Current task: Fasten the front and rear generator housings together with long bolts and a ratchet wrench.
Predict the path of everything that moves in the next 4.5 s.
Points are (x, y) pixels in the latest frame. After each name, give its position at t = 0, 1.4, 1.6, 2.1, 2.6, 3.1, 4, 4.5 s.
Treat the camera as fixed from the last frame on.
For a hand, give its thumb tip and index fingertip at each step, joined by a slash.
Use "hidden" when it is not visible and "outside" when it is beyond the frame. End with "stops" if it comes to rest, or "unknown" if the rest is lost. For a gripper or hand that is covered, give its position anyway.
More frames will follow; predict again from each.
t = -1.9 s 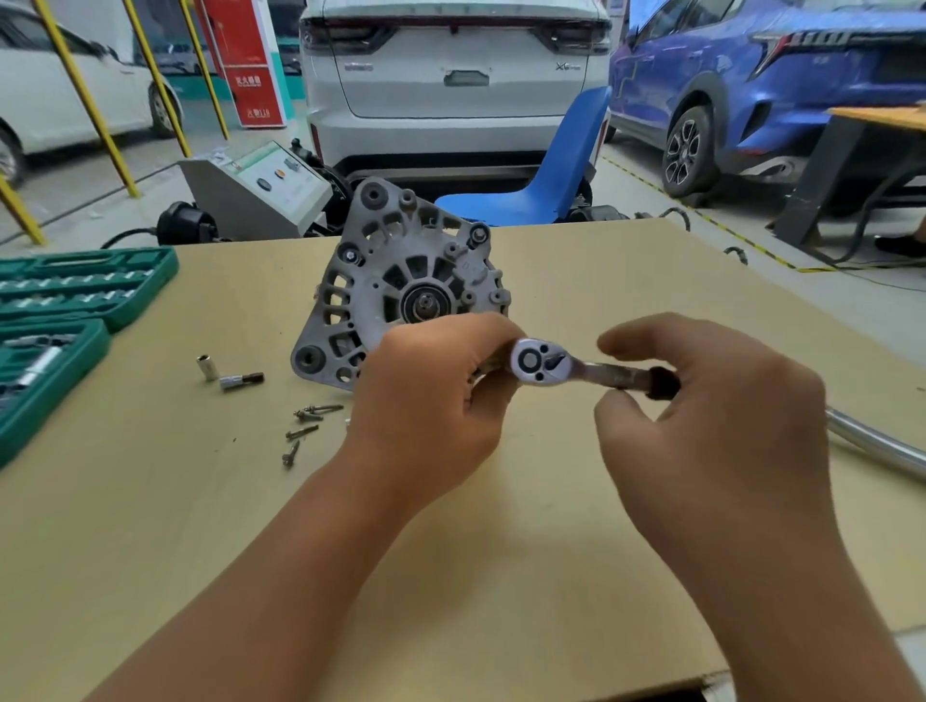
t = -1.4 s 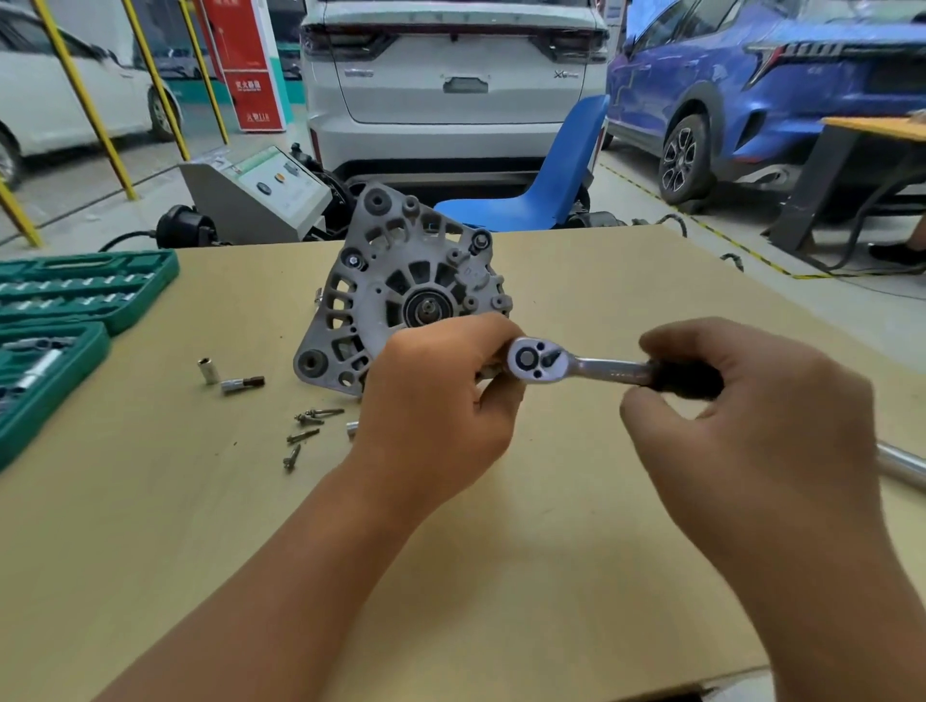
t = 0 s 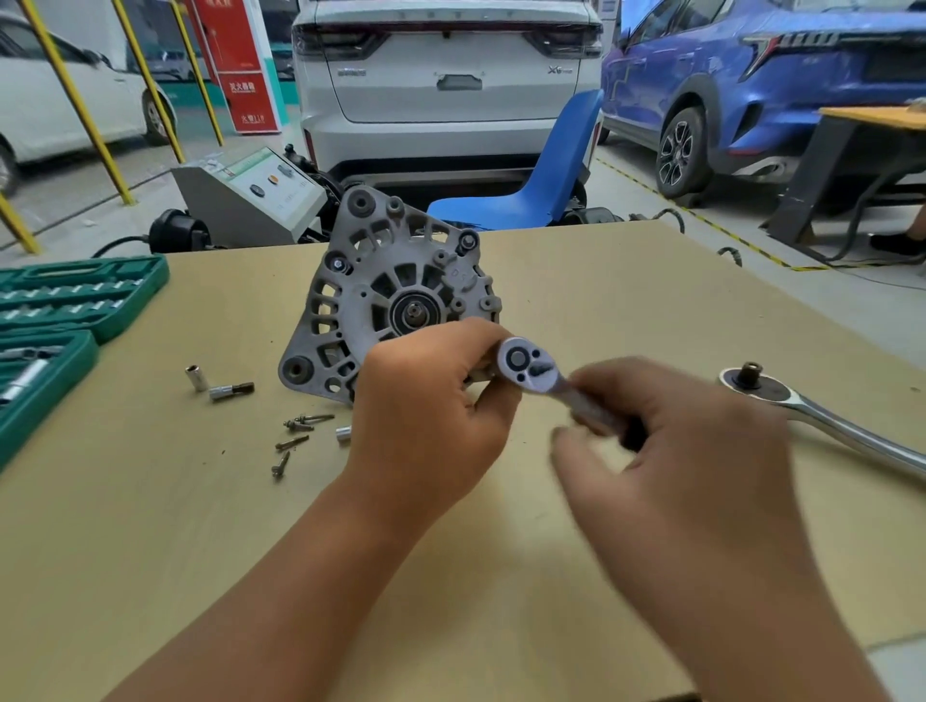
small ratchet wrench with dark green handle: (608, 420) (518, 487) (632, 378) (614, 375) (566, 431) (518, 483) (552, 455) (613, 413)
right hand: (560, 437)/(556, 398) (495, 502)/(495, 457) (643, 403)/(632, 355) (602, 401)/(590, 365) (526, 463)/(535, 448) (496, 493)/(508, 468) (534, 477)/(523, 431) (604, 425)/(569, 375)

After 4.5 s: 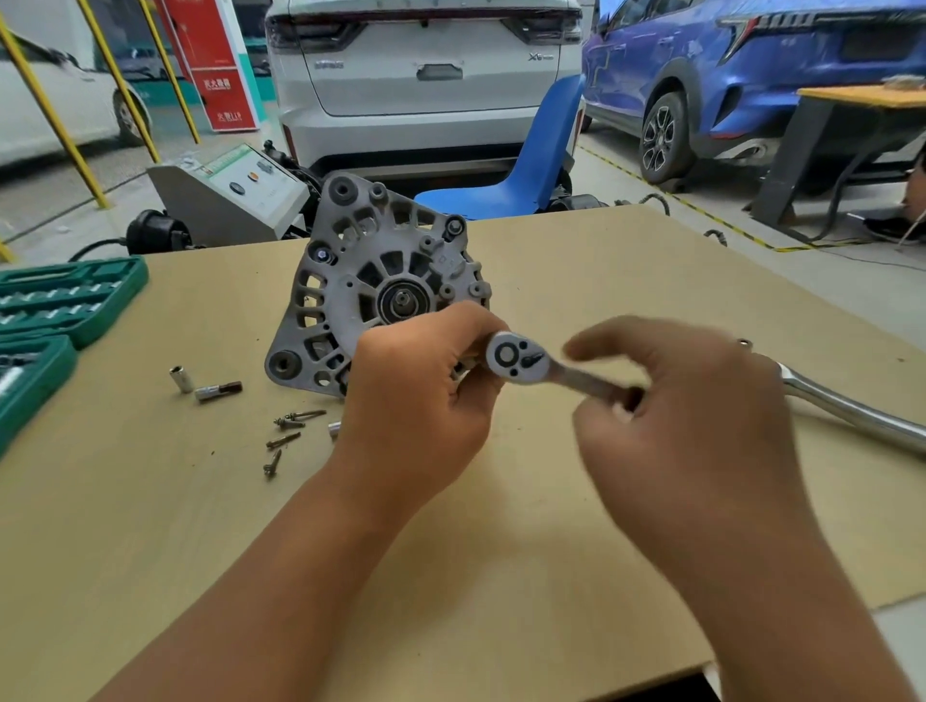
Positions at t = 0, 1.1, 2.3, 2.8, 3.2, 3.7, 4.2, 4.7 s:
small ratchet wrench with dark green handle: (608, 392) (568, 422) (590, 410) (536, 461) (563, 448) (576, 428) (614, 352) (617, 351)
right hand: (599, 405)/(561, 357) (523, 452)/(524, 425) (557, 430)/(556, 412) (521, 482)/(532, 459) (542, 472)/(536, 446) (552, 444)/(541, 410) (636, 378)/(606, 338) (628, 373)/(621, 343)

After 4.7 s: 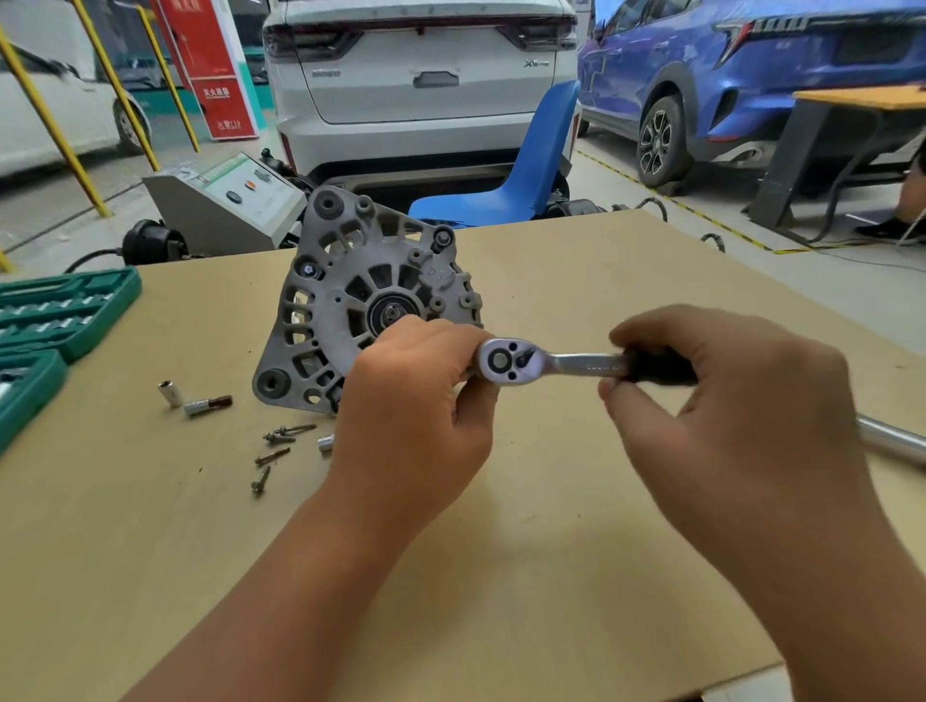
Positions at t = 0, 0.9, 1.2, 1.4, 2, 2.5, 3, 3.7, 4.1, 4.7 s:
small ratchet wrench with dark green handle: (608, 365) (614, 358) (547, 461) (611, 363) (580, 430) (559, 459) (553, 458) (581, 446) (553, 464) (603, 401)
left hand: (484, 361)/(485, 360) (485, 361)/(479, 371) (480, 362)/(481, 373) (478, 361)/(478, 370) (488, 354)/(485, 365) (478, 360)/(484, 362) (487, 362)/(488, 366) (475, 366)/(492, 363) (466, 372)/(487, 365) (476, 369)/(492, 364)
right hand: (620, 388)/(611, 357) (605, 390)/(572, 347) (514, 456)/(501, 423) (617, 394)/(581, 341) (541, 449)/(538, 421) (508, 478)/(509, 437) (495, 484)/(499, 438) (533, 446)/(540, 385) (531, 494)/(495, 398) (600, 422)/(571, 375)

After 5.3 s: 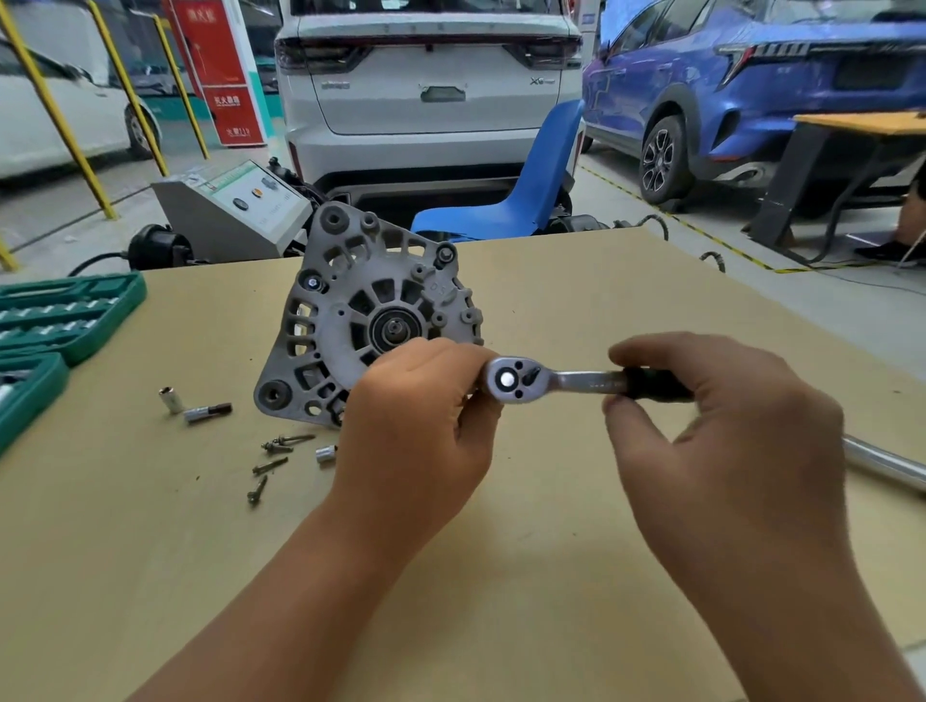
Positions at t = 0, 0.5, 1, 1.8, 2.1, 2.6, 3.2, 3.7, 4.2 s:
small ratchet wrench with dark green handle: (611, 382) (614, 377) (612, 376) (583, 455) (539, 479) (540, 480) (544, 418) (543, 366) (526, 387)
right hand: (624, 402)/(609, 359) (622, 400)/(602, 355) (618, 394)/(602, 352) (545, 458)/(526, 433) (506, 476)/(499, 442) (498, 471)/(501, 450) (541, 424)/(524, 402) (591, 366)/(550, 362) (540, 415)/(572, 413)

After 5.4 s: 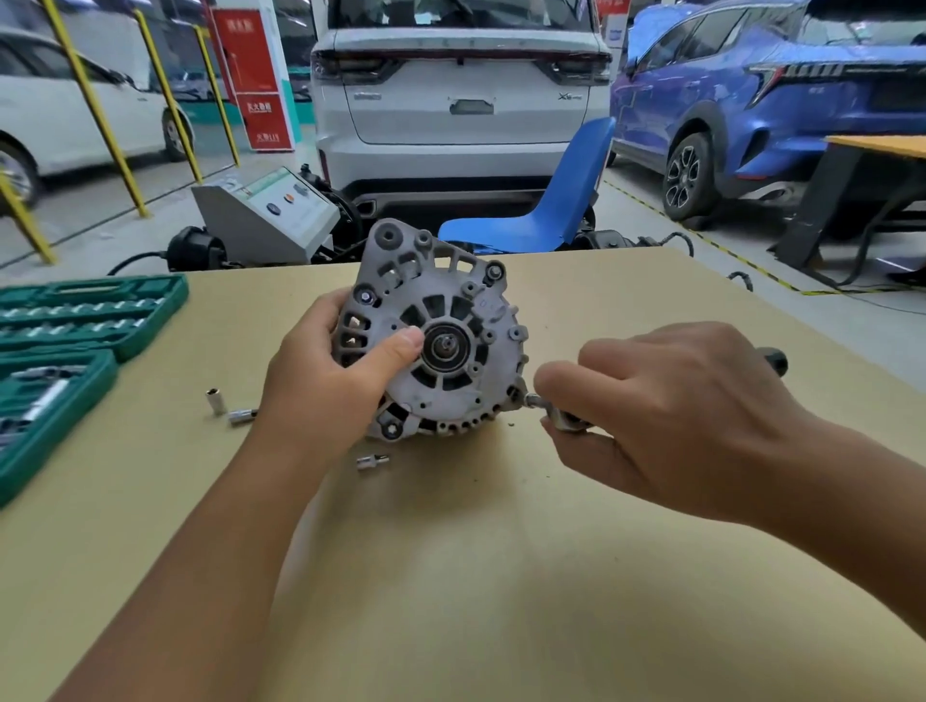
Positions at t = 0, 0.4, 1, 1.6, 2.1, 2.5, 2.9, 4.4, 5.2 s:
silver generator housing: (430, 333) (432, 339) (432, 331) (486, 304) (532, 297) (526, 297) (494, 302) (549, 285) (494, 299)
small ratchet wrench with dark green handle: (637, 398) (633, 361) (629, 316) (666, 344) (657, 359) (653, 387) (650, 410) (680, 427) (679, 430)
left hand: (413, 333)/(393, 300) (415, 357)/(384, 292) (416, 340)/(375, 287) (495, 316)/(462, 303) (546, 316)/(480, 281) (553, 230)/(501, 253) (483, 226)/(449, 263) (548, 150)/(514, 165) (521, 199)/(485, 250)
right hand: (568, 399)/(584, 402) (555, 374)/(579, 384) (586, 317)/(624, 328) (685, 226)/(675, 256) (668, 283)/(666, 292) (634, 308)/(630, 319) (610, 323)/(609, 339) (609, 334)/(602, 352) (592, 328)/(591, 361)

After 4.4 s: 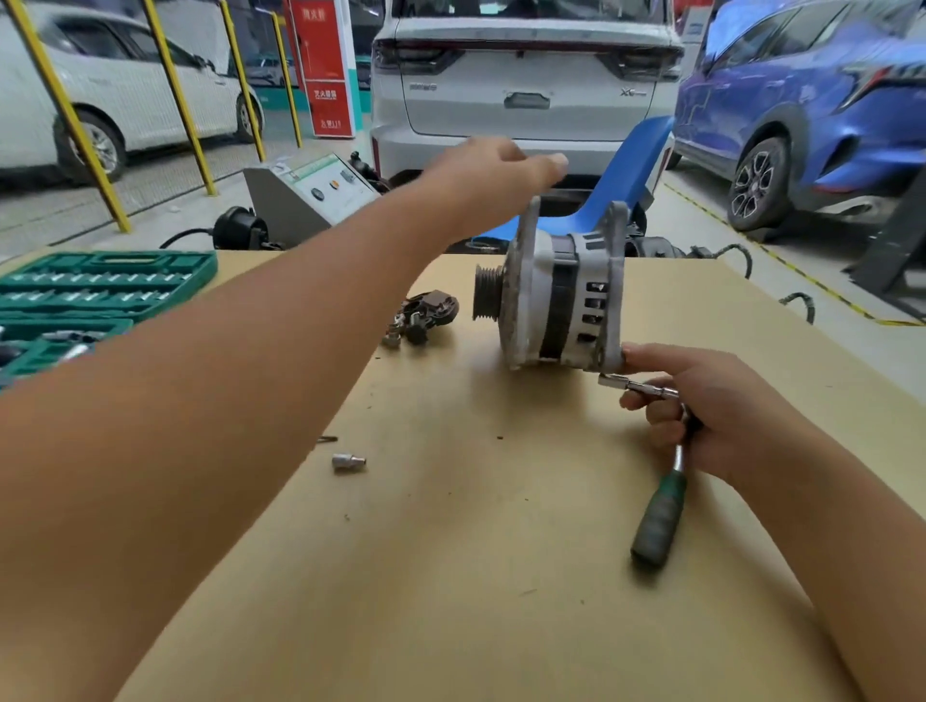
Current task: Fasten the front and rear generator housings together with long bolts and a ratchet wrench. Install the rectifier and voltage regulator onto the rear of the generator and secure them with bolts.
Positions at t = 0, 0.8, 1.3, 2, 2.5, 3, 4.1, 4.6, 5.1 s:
silver generator housing: (558, 294) (497, 303) (446, 319) (568, 324) (568, 319) (571, 318) (551, 318) stops
small ratchet wrench with dark green handle: (677, 466) (677, 470) (642, 474) (715, 474) (726, 474) (711, 492) stops
rectifier and voltage regulator assembly: (420, 317) (420, 317) (420, 317) (420, 317) (418, 317) (416, 358) (384, 366) (403, 402) (485, 381)
left hand: (564, 148)/(533, 163) (529, 200)/(491, 251) (404, 289)/(410, 288) (499, 326)/(511, 321) (405, 346)/(418, 306) (398, 385)/(414, 369) (368, 303)/(362, 295) (405, 325)/(398, 324) (436, 323)/(432, 342)
right hand: (618, 352)/(610, 370) (599, 344)/(597, 379) (561, 344)/(558, 376) (622, 349)/(627, 375) (640, 383)/(647, 394) (625, 395)/(646, 392) (690, 295)/(680, 295) (412, 488)/(435, 387) (478, 420)/(476, 406)

